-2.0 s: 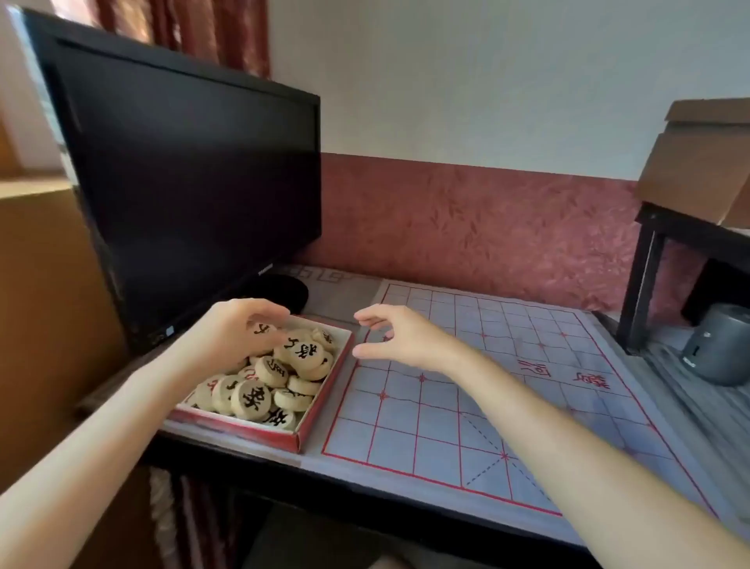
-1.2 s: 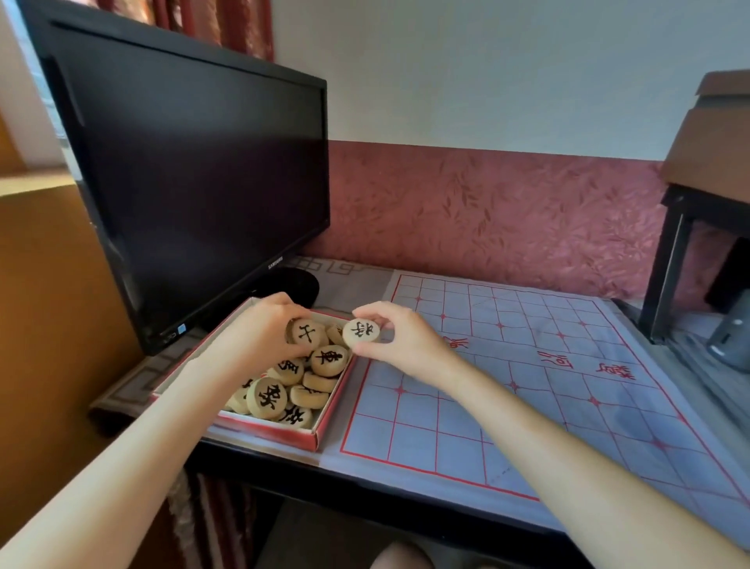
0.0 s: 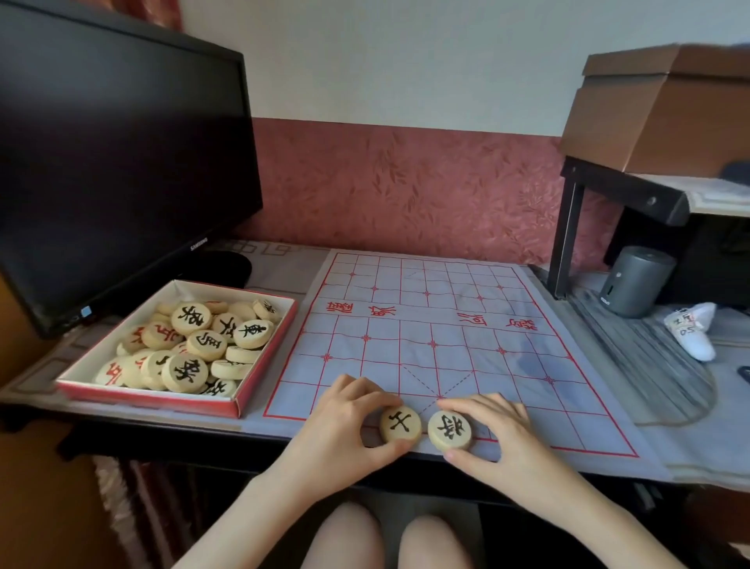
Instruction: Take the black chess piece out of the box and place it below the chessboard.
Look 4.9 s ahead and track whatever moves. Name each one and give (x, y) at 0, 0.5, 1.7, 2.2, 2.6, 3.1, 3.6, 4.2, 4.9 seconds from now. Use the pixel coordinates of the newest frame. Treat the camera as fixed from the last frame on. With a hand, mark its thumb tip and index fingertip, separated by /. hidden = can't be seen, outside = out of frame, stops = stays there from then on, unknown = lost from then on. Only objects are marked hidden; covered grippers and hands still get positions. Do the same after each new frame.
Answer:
black elephant chess piece (象): (191, 318) (191, 318) (281, 306) (488, 390) (554, 433) (543, 438) stops
black chariot chess piece (車): (253, 333) hidden (332, 321) (542, 386) (648, 431) (653, 450) (647, 449) (640, 448) (640, 448)
left hand: (416, 442)/(411, 396) (278, 345)/(285, 323) (294, 331)/(291, 289) (502, 419)/(498, 370) (573, 462)/(566, 408) (564, 462)/(554, 409) (530, 415)/(525, 377) (269, 346)/(276, 318) (187, 389)/(199, 340)
right hand: (439, 452)/(432, 404) (346, 359)/(338, 329) (323, 330)/(319, 299) (529, 398)/(523, 362) (634, 446)/(625, 404) (642, 470)/(632, 426) (573, 413)/(564, 374) (327, 353)/(323, 325) (207, 351)/(197, 324)

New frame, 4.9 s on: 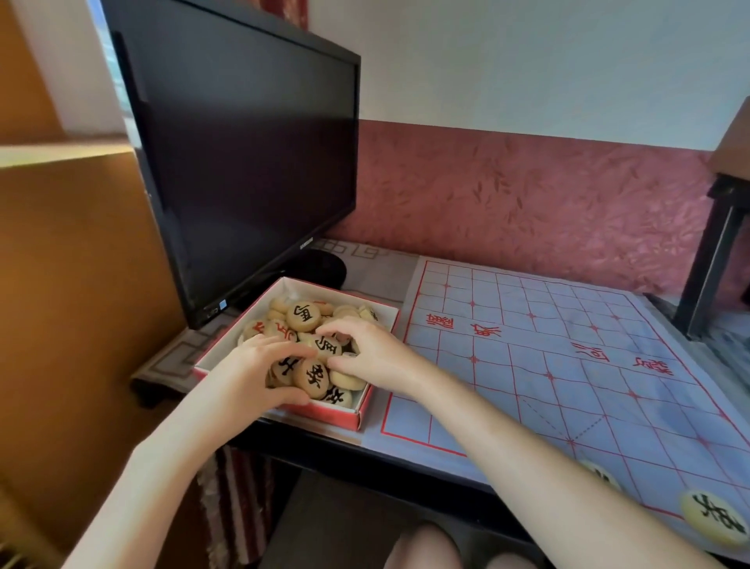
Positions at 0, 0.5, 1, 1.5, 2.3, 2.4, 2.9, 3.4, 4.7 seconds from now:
black elephant chess piece (象): (312, 377) (322, 363) (435, 378) (582, 424) (605, 451) (580, 443) (462, 434) (478, 454) (477, 454)
black horse chess piece (馬): (327, 346) (339, 331) (464, 359) (701, 455) outside stops
left hand: (313, 394)/(324, 346) (328, 384)/(327, 341) (446, 398)/(438, 349) (597, 446)/(610, 401) (626, 484)/(631, 436) (600, 474)/(607, 428) (486, 463)/(487, 413) (501, 481)/(498, 425) (299, 381)/(299, 337)
right hand: (326, 357)/(315, 327) (330, 342)/(325, 308) (460, 374)/(451, 332) (705, 477)/(685, 424) outside/(740, 462) (730, 499)/(709, 444) (588, 454)/(565, 413) (569, 453)/(547, 411) (356, 358)/(341, 341)

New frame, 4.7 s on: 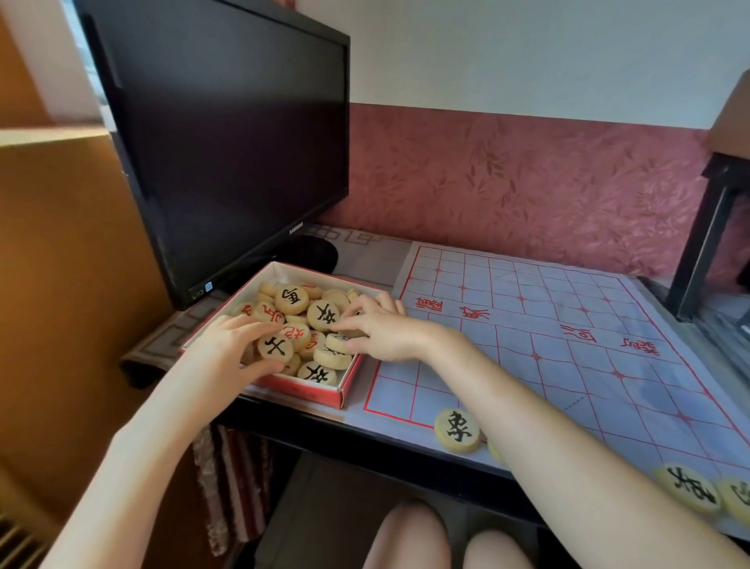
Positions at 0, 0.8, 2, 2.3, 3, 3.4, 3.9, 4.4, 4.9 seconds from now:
black advisor chess piece (士): (275, 348) (360, 350) (626, 468) stops
black cannon chess piece (砲): (341, 343) (409, 327) (728, 428) (702, 408) (693, 410) stops
black soldier chess piece (卒): (323, 314) (323, 314) (323, 314) (323, 314) (323, 314) (323, 314) (327, 315) (330, 311) (483, 328)
black soldier chess piece (卒): (355, 321) (355, 321) (355, 321) (355, 321) (355, 321) (355, 321) (356, 319) (365, 306) (535, 320)
left hand: (284, 360)/(285, 318) (380, 369)/(372, 330) (685, 502)/(643, 434) (668, 429)/(632, 400) (492, 364)/(502, 347) (333, 339)/(344, 311) (326, 326)/(340, 293) (341, 319)/(340, 285) (502, 336)/(499, 310)
right hand: (342, 339)/(328, 322) (403, 343)/(396, 310) (714, 450)/(702, 399) (691, 420)/(690, 380) (557, 368)/(541, 345) (396, 326)/(391, 302) (346, 325)/(356, 307) (352, 310)/(363, 286) (525, 325)/(530, 294)

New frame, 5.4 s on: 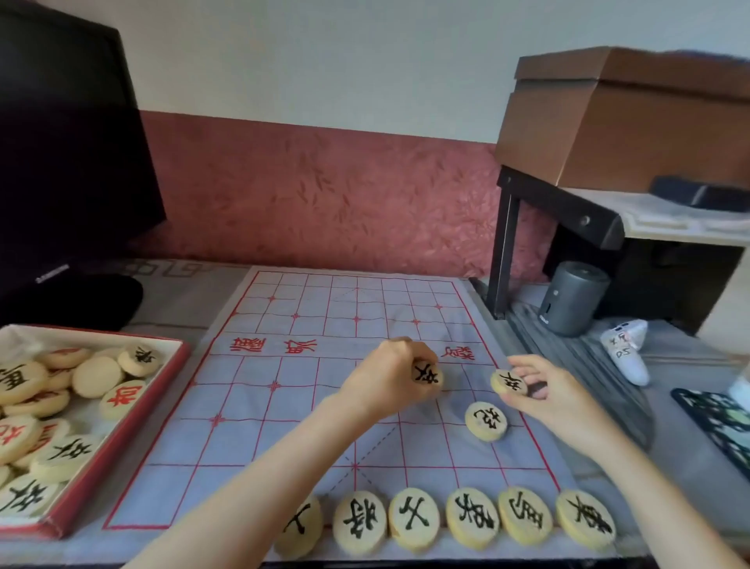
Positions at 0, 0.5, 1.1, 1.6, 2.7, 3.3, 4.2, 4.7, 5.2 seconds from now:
black soldier chess piece (卒): (425, 374) (439, 381) stops
black horse chess piece (馬): (16, 380) (16, 380) (16, 380) (16, 380) (27, 382) (20, 388) (161, 508) (181, 517) (181, 517)
black chariot chess piece (車): (139, 359) (139, 359) (139, 359) (139, 359) (152, 365) (154, 368) (211, 374) (194, 416) (114, 518)
left hand: (438, 377)/(438, 358) (455, 386)/(451, 368) (385, 347)/(389, 320) (127, 372)/(145, 340) (50, 401)/(42, 350) (45, 404)/(34, 351) (176, 538)/(198, 448) (120, 513)/(148, 439) outside/(16, 410)
right hand: (499, 396)/(502, 362) (511, 404)/(514, 370) (446, 356)/(442, 329) (224, 364)/(221, 333) (131, 360)/(144, 333) (157, 365)/(135, 345) (189, 402)/(193, 353) (162, 452)/(169, 395) (62, 560)/(94, 486)

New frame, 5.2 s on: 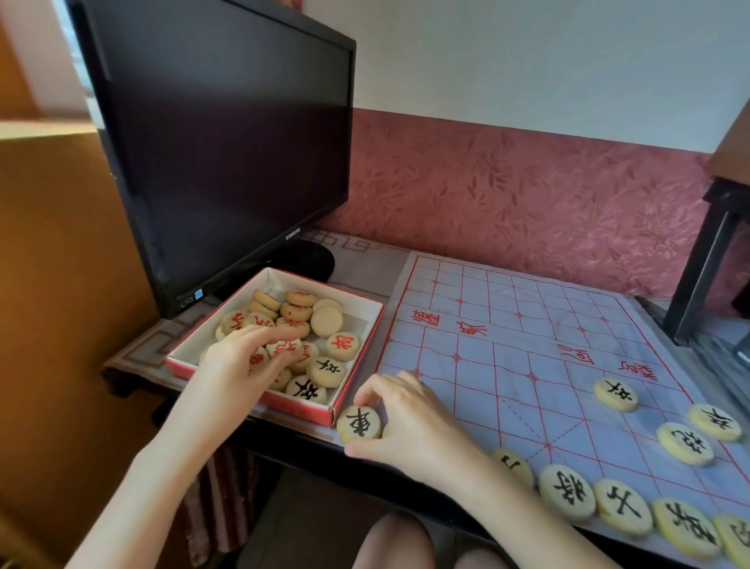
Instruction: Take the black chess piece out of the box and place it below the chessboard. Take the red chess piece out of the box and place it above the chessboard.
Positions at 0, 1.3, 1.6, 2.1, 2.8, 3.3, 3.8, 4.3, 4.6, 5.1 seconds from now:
black soldier chess piece (卒): (326, 371) (386, 345) (407, 346) (521, 367) (534, 374) stops
black soldier chess piece (卒): (306, 391) (315, 388) (322, 379) (417, 341) (460, 350) stops
red cannon chess piece (炮): (285, 350) (285, 350) (285, 350) (285, 350) (285, 350) (286, 348) (287, 346) (293, 339) (322, 323) (409, 301)
red elephant chess piece (相): (343, 346) (343, 346) (343, 346) (343, 346) (343, 346) (344, 345) (344, 343) (343, 341) (371, 312) (460, 302)
left hand: (296, 355)/(304, 329) (325, 382)/(313, 371) (332, 375)/(341, 345) (432, 344)/(435, 320) (470, 350)/(474, 329) (380, 331)/(383, 306) (304, 351)/(302, 320) (308, 355)/(302, 314) (334, 338)/(331, 299) (423, 314)/(419, 283)
right hand: (340, 441)/(350, 396) (368, 362)/(370, 326) (392, 363)/(392, 327) (505, 388)/(505, 350) (517, 391)/(520, 354) (418, 356)/(413, 320) (335, 357)/(345, 336) (336, 347)/(342, 317) (360, 322)/(366, 290) (451, 312)/(455, 280)

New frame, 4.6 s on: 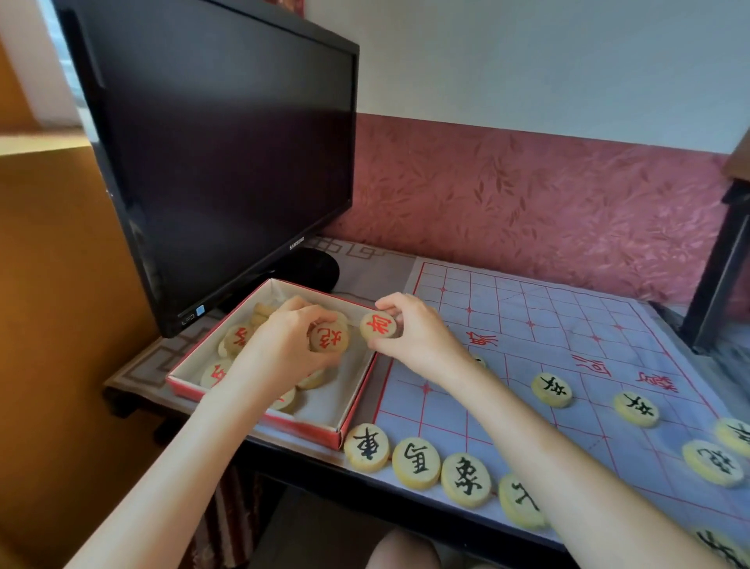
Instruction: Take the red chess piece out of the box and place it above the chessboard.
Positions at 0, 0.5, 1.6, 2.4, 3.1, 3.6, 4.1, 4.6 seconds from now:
red cannon chess piece (炮): (328, 338) (419, 312) (450, 277) (439, 277) (447, 284) stops
red elephant chess piece (相): (379, 326) (471, 313) (477, 264) (475, 266) (481, 260) (476, 259) stops
left hand: (341, 353)/(337, 312) (432, 326)/(427, 294) (461, 286)/(454, 263) (450, 287)/(442, 265) (456, 292)/(448, 270) (405, 273)/(410, 262) (305, 328)/(325, 311) (314, 303)/(310, 292)
right hand: (368, 336)/(373, 303) (462, 324)/(465, 290) (466, 268)/(473, 255) (473, 264)/(480, 250) (478, 265)/(474, 257) (456, 275)/(449, 264) (354, 328)/(342, 302) (325, 336)/(327, 323)

